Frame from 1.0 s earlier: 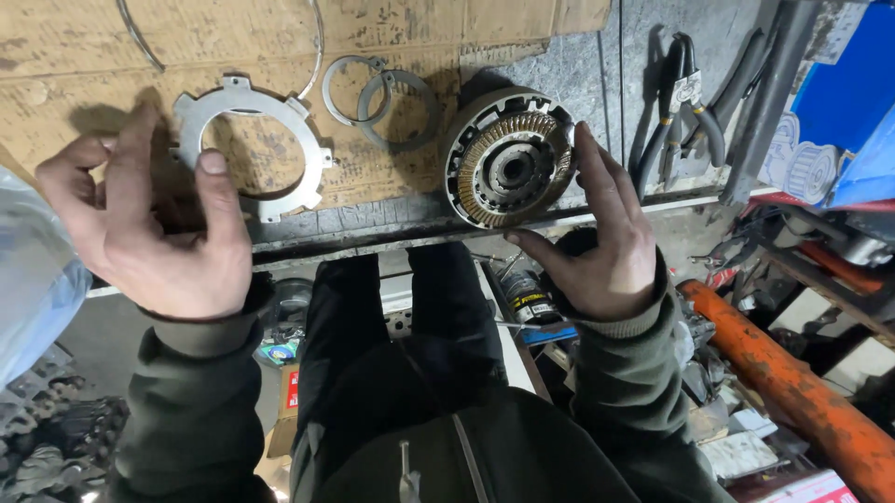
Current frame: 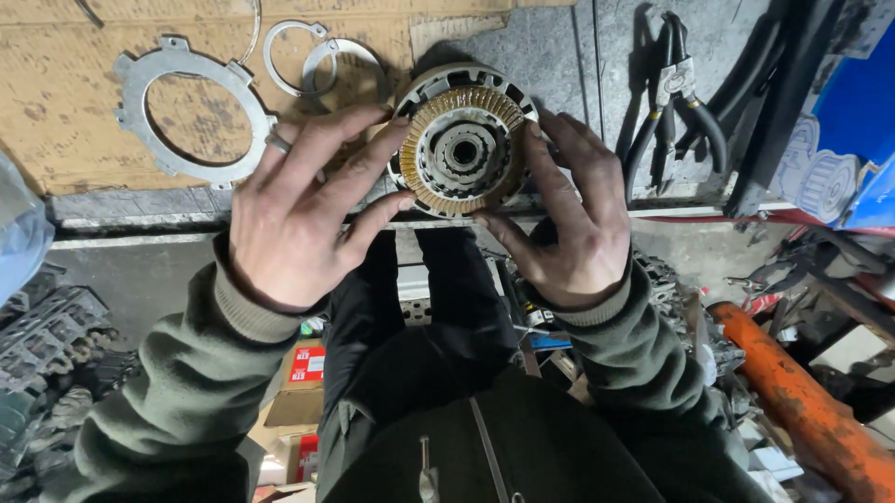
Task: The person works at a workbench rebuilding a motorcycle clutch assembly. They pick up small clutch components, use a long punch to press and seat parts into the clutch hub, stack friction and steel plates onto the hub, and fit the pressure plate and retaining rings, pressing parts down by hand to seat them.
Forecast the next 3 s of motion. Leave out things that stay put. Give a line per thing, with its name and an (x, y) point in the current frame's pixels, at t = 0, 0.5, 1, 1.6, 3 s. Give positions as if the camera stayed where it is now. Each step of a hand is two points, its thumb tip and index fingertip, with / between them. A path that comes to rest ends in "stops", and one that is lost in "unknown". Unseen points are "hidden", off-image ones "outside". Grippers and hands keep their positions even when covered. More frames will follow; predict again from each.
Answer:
left hand: (400, 197)/(393, 127) (399, 199)/(388, 122) (403, 202)/(384, 141) (402, 208)/(384, 149) (422, 209)/(398, 156)

